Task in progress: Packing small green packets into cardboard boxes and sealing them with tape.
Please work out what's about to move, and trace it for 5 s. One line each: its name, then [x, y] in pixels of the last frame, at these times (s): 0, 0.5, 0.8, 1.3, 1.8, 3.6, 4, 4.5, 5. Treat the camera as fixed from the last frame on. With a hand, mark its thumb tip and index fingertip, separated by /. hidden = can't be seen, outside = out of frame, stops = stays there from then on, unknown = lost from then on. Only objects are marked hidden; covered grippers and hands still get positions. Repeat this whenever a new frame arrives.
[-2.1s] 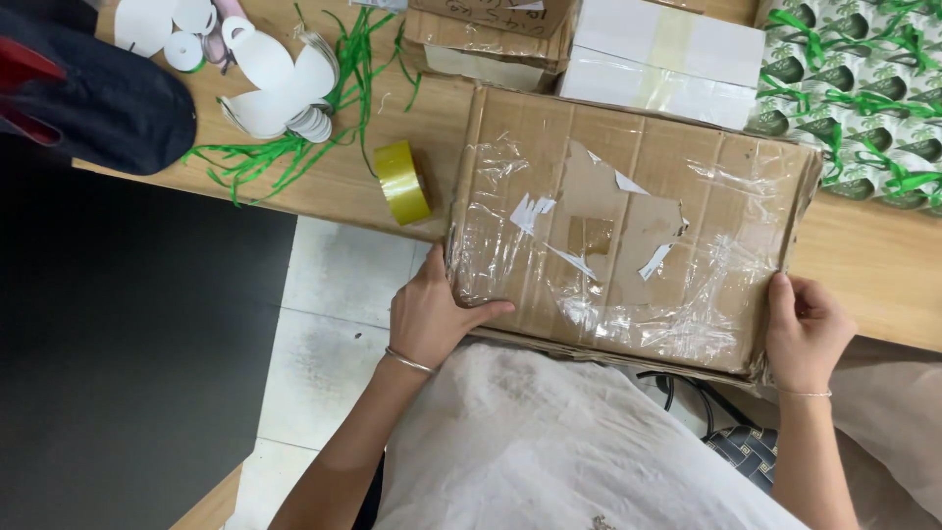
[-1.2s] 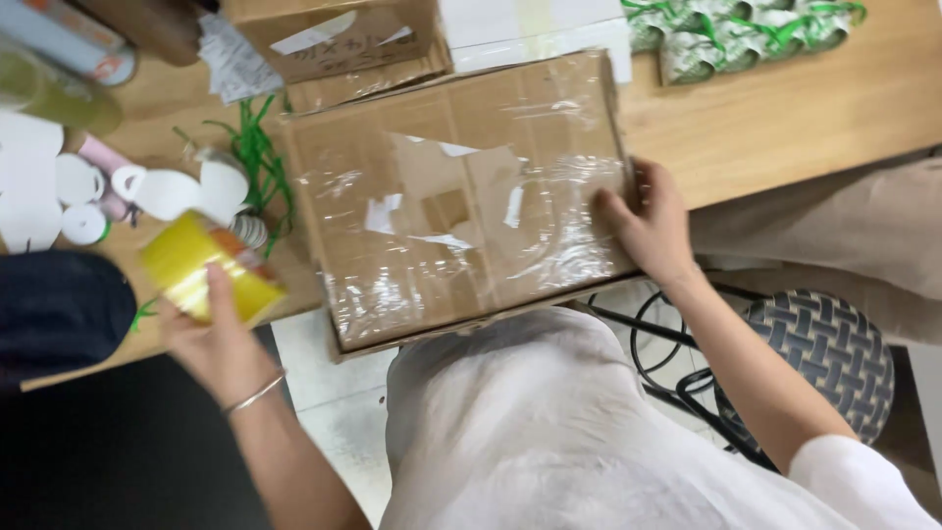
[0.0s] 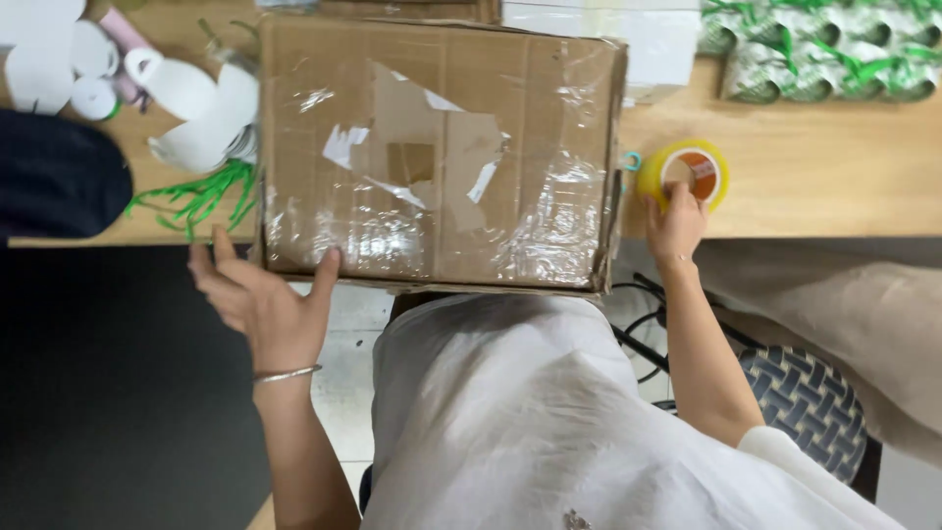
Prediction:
brown cardboard box with lid: [439, 155] [417, 179] [415, 182] [413, 181] [427, 179] [314, 218] [302, 192] [318, 174] [290, 190]
yellow tape roll: [686, 178] [668, 203] stops
green ribboned packet: [754, 74] [754, 74] [754, 74] [754, 74] [754, 74] [754, 74] [754, 74] [752, 101] [751, 128]
left hand: [339, 250]/[228, 233] [329, 271]/[229, 257] [328, 270]/[236, 257] [331, 282]/[240, 252] [339, 281]/[251, 246] [214, 264]/[199, 242] [213, 280]/[152, 238] [229, 258]/[167, 247] [200, 277]/[136, 270]
right hand: [647, 196]/[666, 188] [484, 268]/[464, 226] [457, 320]/[367, 266] [432, 315]/[330, 259] [427, 309]/[335, 307] [270, 38]/[175, 10] outside [689, 111]/[705, 85] [781, 129]/[789, 97]

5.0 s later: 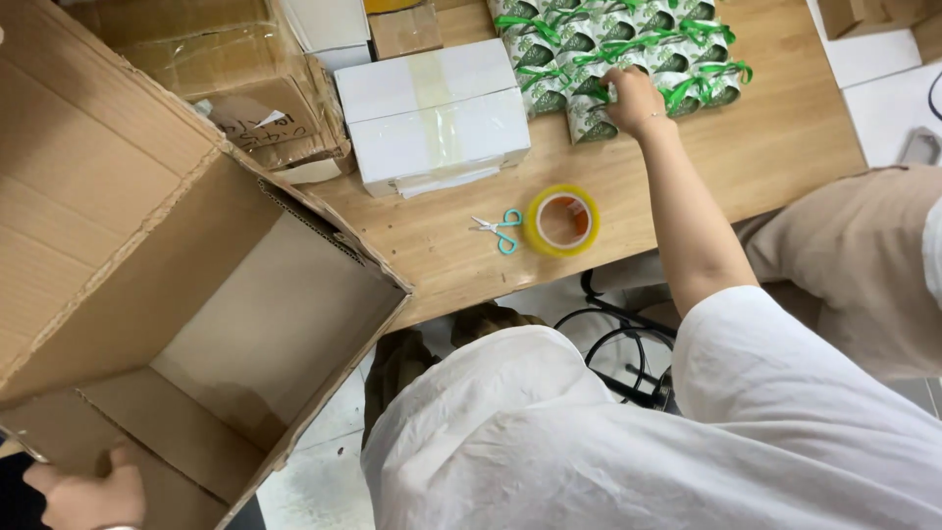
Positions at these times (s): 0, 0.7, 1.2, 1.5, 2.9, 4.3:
brown cardboard box with lid: [191, 331] [215, 361] [236, 355] [206, 378] [204, 448] [204, 448]
green ribboned packet: [592, 113] [463, 151] [161, 417] [156, 415] [168, 428] [168, 428]
green ribboned packet: [617, 87] [617, 87] [617, 87] [617, 87] [617, 87] [510, 245]
left hand: [121, 454]/[47, 475] [148, 472]/[80, 494] [149, 474]/[26, 504] [154, 485]/[59, 486] [631, 203]/[629, 177] [487, 260]/[486, 249]
right hand: [609, 106]/[602, 79] [482, 132]/[487, 109] [170, 389]/[167, 375] [157, 405]/[178, 386] [690, 173]/[688, 168] [555, 265]/[521, 205]

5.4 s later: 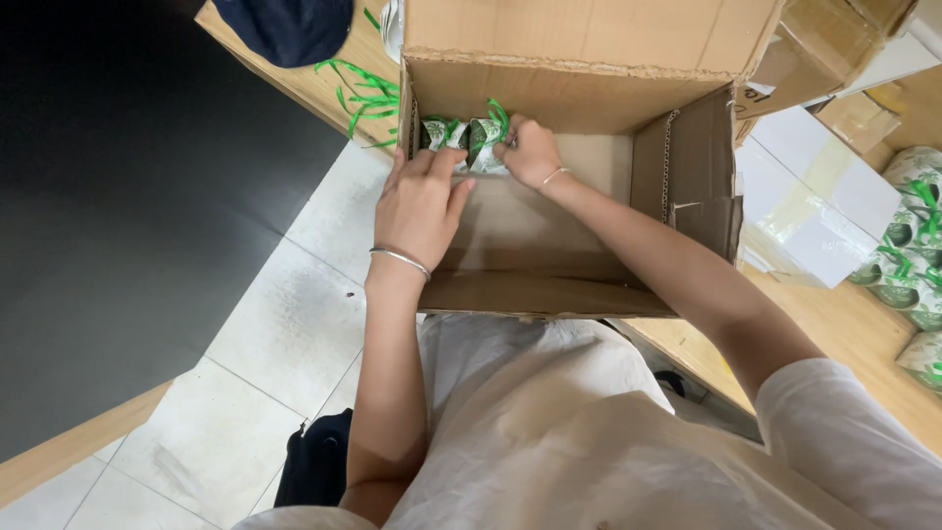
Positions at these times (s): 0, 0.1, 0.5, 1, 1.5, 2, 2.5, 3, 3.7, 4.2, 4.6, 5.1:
green ribboned packet: [490, 146] [484, 146] [494, 141] [520, 154] stops
green ribboned packet: [924, 358] [924, 358] [924, 358] [924, 358] [924, 358] outside outside [714, 337] [485, 232] [457, 246] [502, 308] [502, 308]
left hand: [468, 180]/[459, 156] [467, 186]/[460, 168] [468, 193]/[462, 176] [761, 257]/[771, 222] outside outside outside [728, 363]/[655, 340] [500, 218]/[475, 212] [449, 229]/[428, 228] [528, 221]/[486, 195] outside
right hand: [497, 149]/[510, 145] [487, 153]/[500, 141] [507, 158]/[519, 118] [865, 308]/[860, 262] outside outside [941, 459]/[935, 437] [840, 386]/[833, 353] [811, 377]/[817, 347] [818, 378]/[825, 353] [837, 399]/[846, 378] [934, 470]/[938, 452]

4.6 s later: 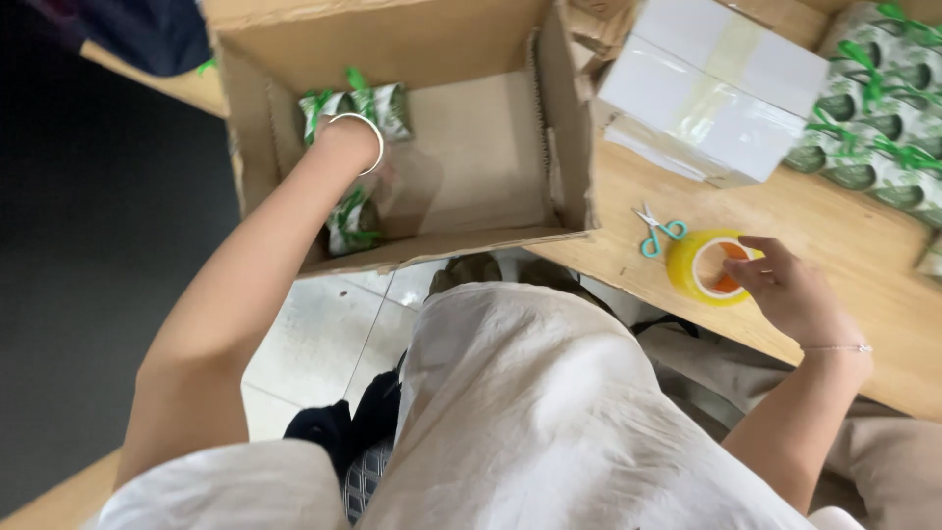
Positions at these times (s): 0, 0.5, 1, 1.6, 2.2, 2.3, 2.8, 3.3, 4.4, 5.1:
green ribboned packet: [933, 258] [933, 258] outside outside [778, 209] [704, 211] [392, 213] [398, 205] [399, 234] [399, 234]
green ribboned packet: [810, 149] [810, 149] [810, 149] [810, 149] [810, 149] [810, 149] [810, 149] [810, 149] [810, 149] [854, 205]
left hand: [402, 181]/[358, 168] [858, 295]/[845, 268] outside/[940, 328] outside [825, 269]/[812, 250] [726, 257]/[709, 244] [378, 188]/[360, 171] [385, 195]/[384, 188] [939, 247]/outside [855, 203]/[865, 191]
right hand: [733, 264]/[745, 242] [843, 305]/[851, 288] outside outside [861, 262]/[855, 250] [775, 249]/[773, 235] [577, 258]/[570, 229] [594, 249]/[591, 225] outside outside

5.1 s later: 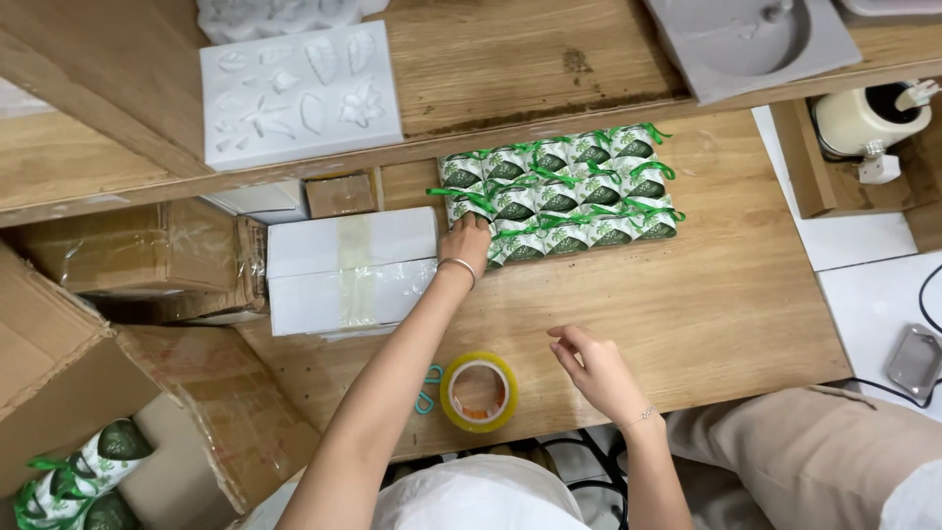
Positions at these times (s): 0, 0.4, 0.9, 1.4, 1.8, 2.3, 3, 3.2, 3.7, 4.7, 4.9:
green ribboned packet: [474, 243] [464, 283] outside [181, 528] [204, 517] [175, 526] stops
green ribboned packet: [520, 243] [520, 243] [520, 243] [520, 243] [520, 243] [520, 243] [492, 220] [496, 218] [497, 274] [138, 494] [190, 473]
left hand: [475, 240]/[477, 228] [443, 280]/[430, 267] outside [177, 508]/[184, 490] [219, 497]/[230, 481] [133, 468]/[118, 434] [496, 234]/[501, 209] [498, 218]/[502, 206] [481, 259]/[468, 251] [104, 520]/[98, 482] [168, 495]/[161, 461]
right hand: [553, 346]/[552, 333] [511, 356]/[508, 343] [371, 389]/[359, 376] [303, 398]/[298, 383] [334, 388]/[327, 374] [407, 365]/[403, 348] [507, 336]/[509, 322] [522, 336]/[524, 323] [511, 343]/[513, 329] [216, 460]/[210, 449] [205, 468]/[200, 457]

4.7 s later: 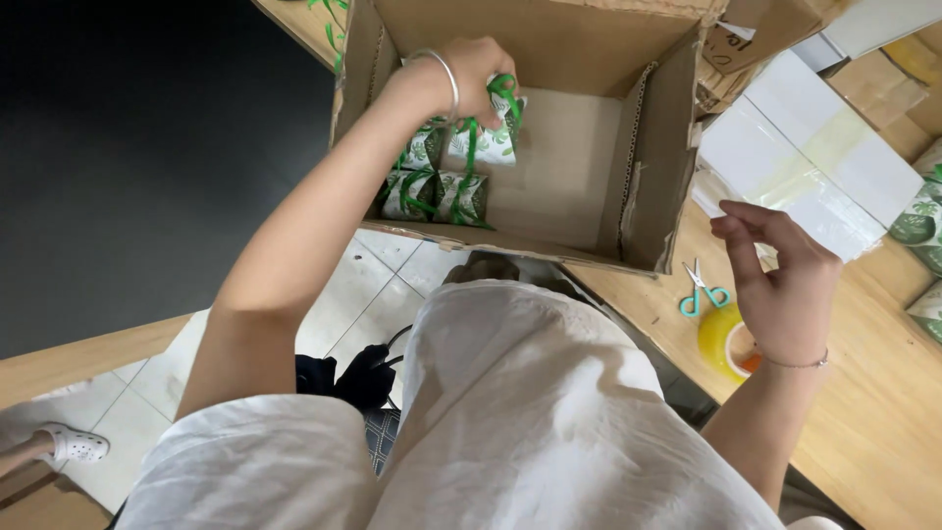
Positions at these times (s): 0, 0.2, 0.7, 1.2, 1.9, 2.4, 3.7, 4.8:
green ribboned packet: [487, 130] [479, 144] [482, 129] [488, 139] [499, 158] stops
green ribboned packet: [929, 309] [929, 309] [929, 309] [929, 309] [929, 309] [935, 347] [542, 224] [532, 227]
left hand: [493, 130]/[506, 92] [480, 150]/[493, 117] [473, 135]/[480, 115] [753, 190]/[733, 106] outside outside [562, 217]/[575, 195] [474, 250]/[474, 239]
right hand: [729, 223]/[729, 207] [707, 216]/[706, 201] [766, 243]/[763, 226] [847, 333]/[854, 318] [927, 467]/[926, 452] [935, 489]/[932, 474] [797, 336]/[804, 319] [561, 250]/[538, 206]

